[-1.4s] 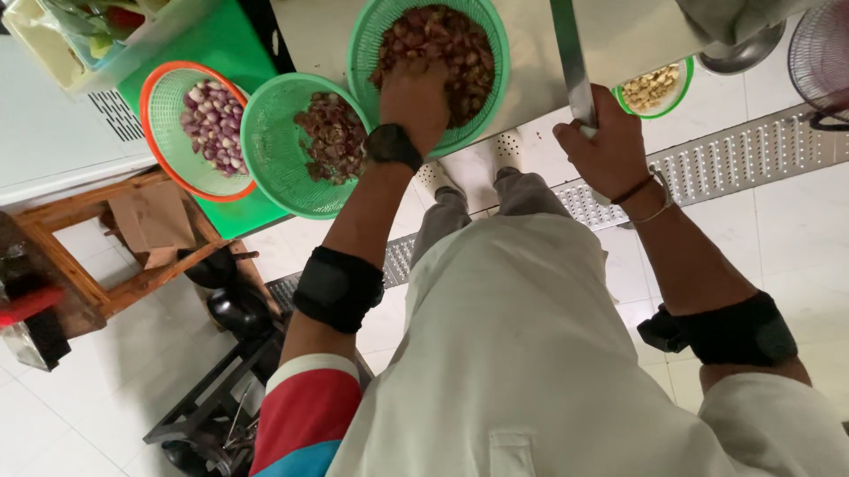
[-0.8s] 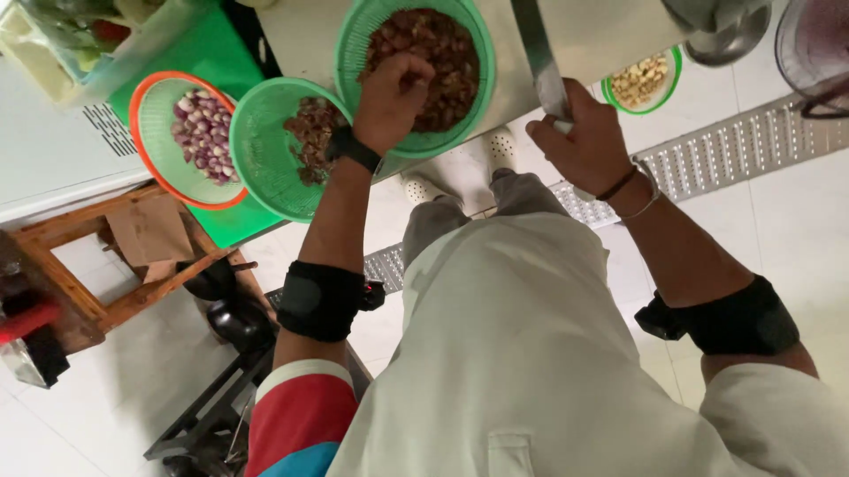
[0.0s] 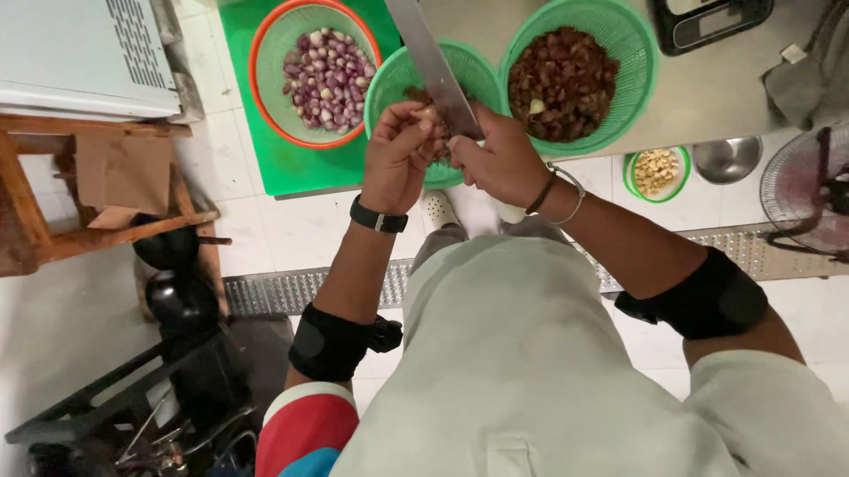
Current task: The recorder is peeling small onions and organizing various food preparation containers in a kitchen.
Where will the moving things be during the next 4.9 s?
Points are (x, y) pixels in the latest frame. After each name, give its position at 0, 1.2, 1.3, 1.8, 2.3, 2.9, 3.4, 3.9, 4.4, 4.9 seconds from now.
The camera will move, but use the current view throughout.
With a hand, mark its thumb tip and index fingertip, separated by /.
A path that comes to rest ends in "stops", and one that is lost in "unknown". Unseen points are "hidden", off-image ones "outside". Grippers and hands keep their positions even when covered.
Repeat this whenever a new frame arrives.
large kitchen knife with white handle: (440, 82) (414, 63) (403, 74) (396, 73) (391, 75) (426, 67) (428, 54) (406, 63) (401, 67) (400, 92)
small red onion: (431, 121) (436, 121) (431, 125) (429, 125) (419, 115) (420, 117) (424, 112) (422, 113) (410, 108) (423, 108)
left hand: (422, 124)/(416, 107) (422, 122)/(428, 109) (421, 120)/(431, 111) (424, 125)/(436, 111) (411, 122)/(411, 107) (407, 122)/(411, 105) (421, 123)/(425, 105) (418, 121)/(421, 103) (401, 112)/(406, 95) (416, 113)/(412, 94)
right hand: (455, 143)/(443, 121) (449, 132)/(448, 107) (447, 136)/(442, 113) (447, 138)/(444, 112) (448, 141)/(434, 107) (448, 140)/(434, 112) (456, 129)/(442, 103) (452, 131)/(435, 95) (453, 130)/(436, 90) (455, 143)/(426, 101)

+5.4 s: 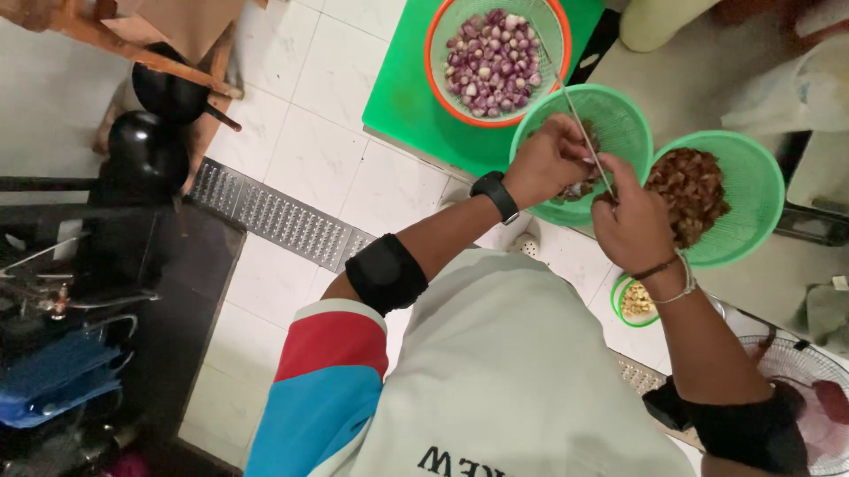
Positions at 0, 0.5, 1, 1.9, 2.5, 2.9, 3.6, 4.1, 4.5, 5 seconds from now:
large kitchen knife with white handle: (584, 135) (659, 98) (670, 117) (722, 206) (625, 175) (308, 124) outside outside outside outside
small red onion: (584, 154) (604, 156) (610, 162) hidden hidden hidden hidden hidden hidden hidden
left hand: (598, 168)/(582, 141) (594, 151)/(585, 131) (608, 171)/(616, 150) (568, 101)/(571, 73) (347, 193)/(342, 185) (230, 272)/(229, 277) (28, 113)/(34, 119) outside outside outside
right hand: (606, 198)/(604, 155) (610, 183)/(611, 169) (608, 183)/(629, 161) (690, 248)/(731, 214) (598, 233)/(610, 218) (330, 176)/(332, 157) outside outside outside outside

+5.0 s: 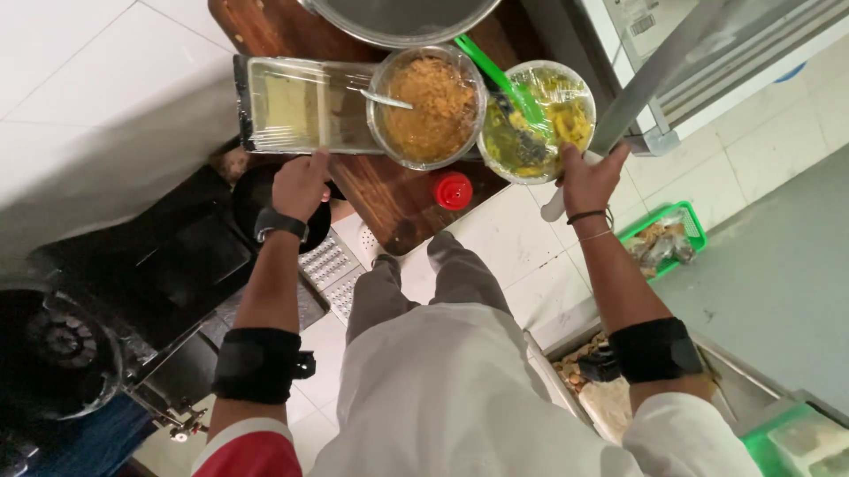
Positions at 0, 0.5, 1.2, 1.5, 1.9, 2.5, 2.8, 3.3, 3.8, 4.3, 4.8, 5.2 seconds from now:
large kitchen knife with white handle: (631, 103) (728, 108) (637, 115) (598, 93) (594, 121) (605, 140) (619, 168) (661, 189) (628, 182) (537, 186) (517, 217) (433, 282)
steel bowl of yellow paste with green spatula: (537, 122) (605, 113) (544, 141) (513, 104) (516, 128) stops
steel bowl of orange paste with spoon: (427, 106) (421, 107) (337, 99) (334, 107) (337, 106) (337, 106) (337, 106) (337, 106) (337, 106) (342, 109) (400, 224) (397, 224)
black four-compartment condiment tray: (365, 106) (375, 110) (303, 104) (303, 115) stops
red squeeze bottle: (452, 191) (452, 191) (452, 191) (452, 191) (452, 191) (503, 183) (509, 177) (575, 19) (536, 10) hidden hidden hidden
clear plastic wrap: (427, 106) (421, 107) (337, 99) (334, 107) (337, 106) (337, 106) (337, 106) (337, 106) (337, 106) (342, 109) (400, 224) (397, 224)
left hand: (321, 149)/(325, 181) (351, 141)/(361, 156) (273, 142)/(285, 153) (276, 155)/(289, 167) (379, 206)/(378, 200) (507, 205)/(494, 158) (512, 196)/(503, 160) (563, 50)/outside (522, 88)/(507, 86) (309, 137)/(303, 145) (347, 229)/(334, 229) (354, 232)/(346, 233)
right hand: (570, 143)/(601, 139) (651, 148)/(688, 137) (588, 159)/(618, 147) (558, 130)/(587, 121) (552, 170)/(580, 156) (559, 212)/(587, 180) (575, 225)/(598, 197) (616, 250)/(643, 222) (597, 245)/(623, 214) (543, 254)/(566, 209) (531, 290)/(546, 261) (473, 309)/(475, 296)

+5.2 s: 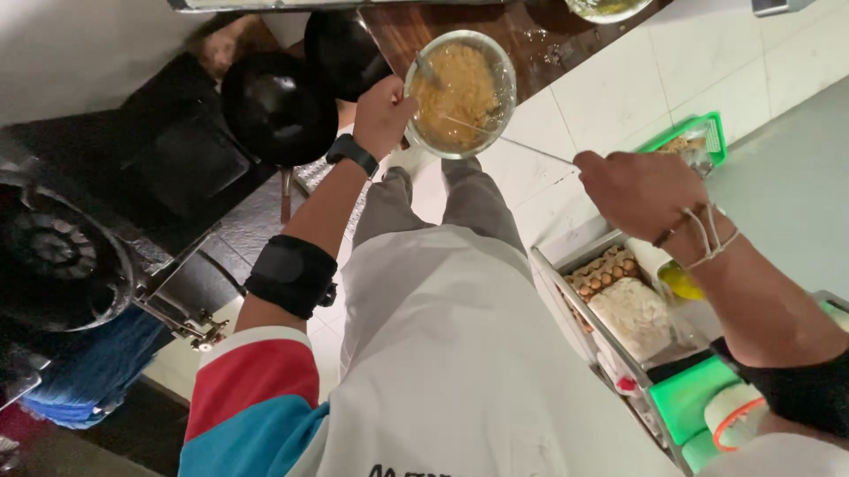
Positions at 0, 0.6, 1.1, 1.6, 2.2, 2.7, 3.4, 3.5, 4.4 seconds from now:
large kitchen knife with white handle: (531, 150) (575, 19) (463, 44) (506, 21) (504, 42) (519, 30) (540, 35) (526, 44) (528, 25)
steel bowl of orange paste with spoon: (459, 94) (449, 83) (450, 78) (450, 77) (449, 77) (449, 78) (452, 76) (451, 77) (468, 72)
clear plastic wrap: (459, 94) (450, 78) (449, 72) (468, 57) (462, 56) (464, 60) (472, 49) (469, 47) (470, 29)
left hand: (414, 99)/(402, 101) (465, 144)/(458, 122) (442, 150)/(441, 145) (386, 126)/(382, 129) (413, 133)/(402, 130) (388, 104)/(377, 103) (388, 69)/(391, 79) (389, 75)/(394, 86) (441, 37)/(438, 15)
right hand: (586, 179)/(584, 165) (590, 89)/(610, 37) (500, 80)/(502, 19) (531, 54)/(538, 1) (498, 99)/(535, 43) (539, 75)/(556, 18) (511, 85)/(549, 46) (493, 102)/(537, 55) (511, 77)/(563, 13)

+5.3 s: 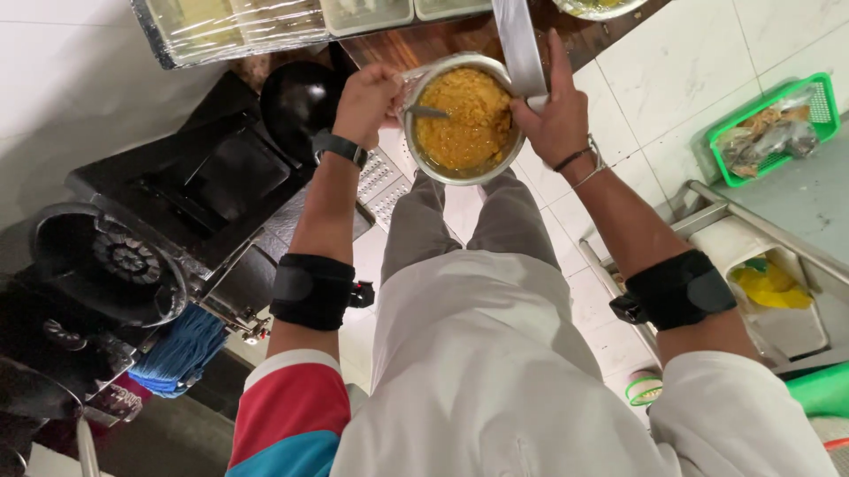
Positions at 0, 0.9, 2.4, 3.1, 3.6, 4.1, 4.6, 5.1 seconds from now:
large kitchen knife with white handle: (519, 46) (525, 72) (560, 96) (591, 87) (652, 99) (673, 28) outside outside
steel bowl of yellow paste with green spatula: (600, 5) (600, 5) (600, 5) (600, 5) (600, 5) (600, 5) outside outside
steel bowl of orange paste with spoon: (464, 119) (469, 154) (463, 156) (491, 86) stops
clear plastic wrap: (409, 90) (409, 127) (396, 106) (486, 186) (498, 102) (545, 67) (484, 34) (506, 31)
left hand: (399, 78)/(401, 82) (403, 120)/(406, 124) (389, 102)/(386, 92) (456, 221)/(467, 215) (471, 103)/(468, 102) outside (578, 15)/outside (604, 17)/(610, 3)
right hand: (514, 100)/(560, 29) (523, 137)/(542, 74) (517, 161)/(537, 123) (533, 120)/(565, 105) (627, 165)/(644, 154) (725, 75)/(728, 72) (752, 21)/outside outside

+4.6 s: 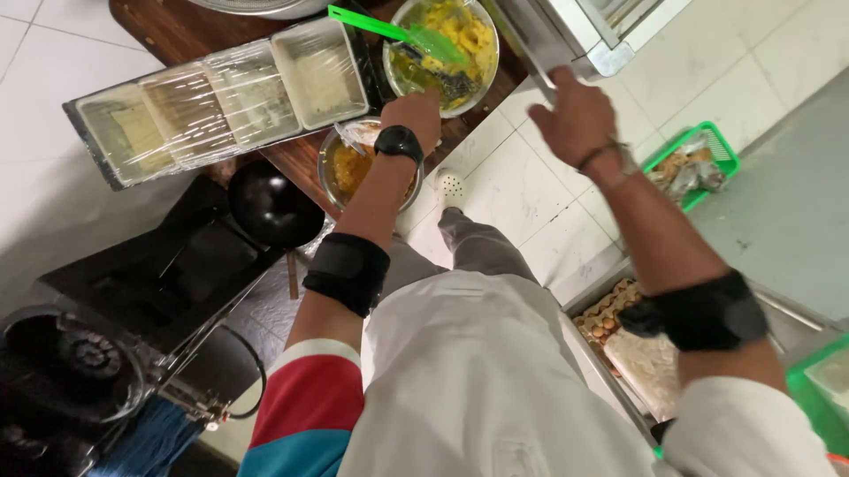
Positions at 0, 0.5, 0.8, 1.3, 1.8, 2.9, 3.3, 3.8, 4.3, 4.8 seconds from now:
large kitchen knife with white handle: (528, 56) (460, 17) (463, 24) (502, 22) (543, 21) (504, 74) (500, 75) (506, 78) (547, 59) (602, 31)
steel bowl of yellow paste with green spatula: (440, 57) (441, 56) (445, 74) (466, 73) (473, 70) (439, 81) (448, 83) (466, 77) (475, 68) (484, 51)
clear plastic wrap: (359, 134) (364, 132) (367, 137) (354, 135) (317, 125) (324, 133) (407, 163) (431, 177) (334, 135) (372, 97)
left hand: (427, 113)/(427, 97) (437, 115)/(438, 105) (439, 133)/(439, 122) (428, 136)/(426, 120) (385, 115)/(382, 108) (389, 93)/(381, 93) (405, 116)/(401, 118) (440, 146)/(434, 143) (398, 114)/(390, 108) (345, 66)/(345, 65)
right hand: (531, 109)/(552, 82) (439, 84)/outside (441, 104)/(490, 9) (488, 73)/(512, 4) (542, 53)/outside (498, 142)/(532, 92) (495, 123)/(529, 74) (483, 126)/(529, 83) (511, 100)/(534, 68) (545, 102)/(564, 53)

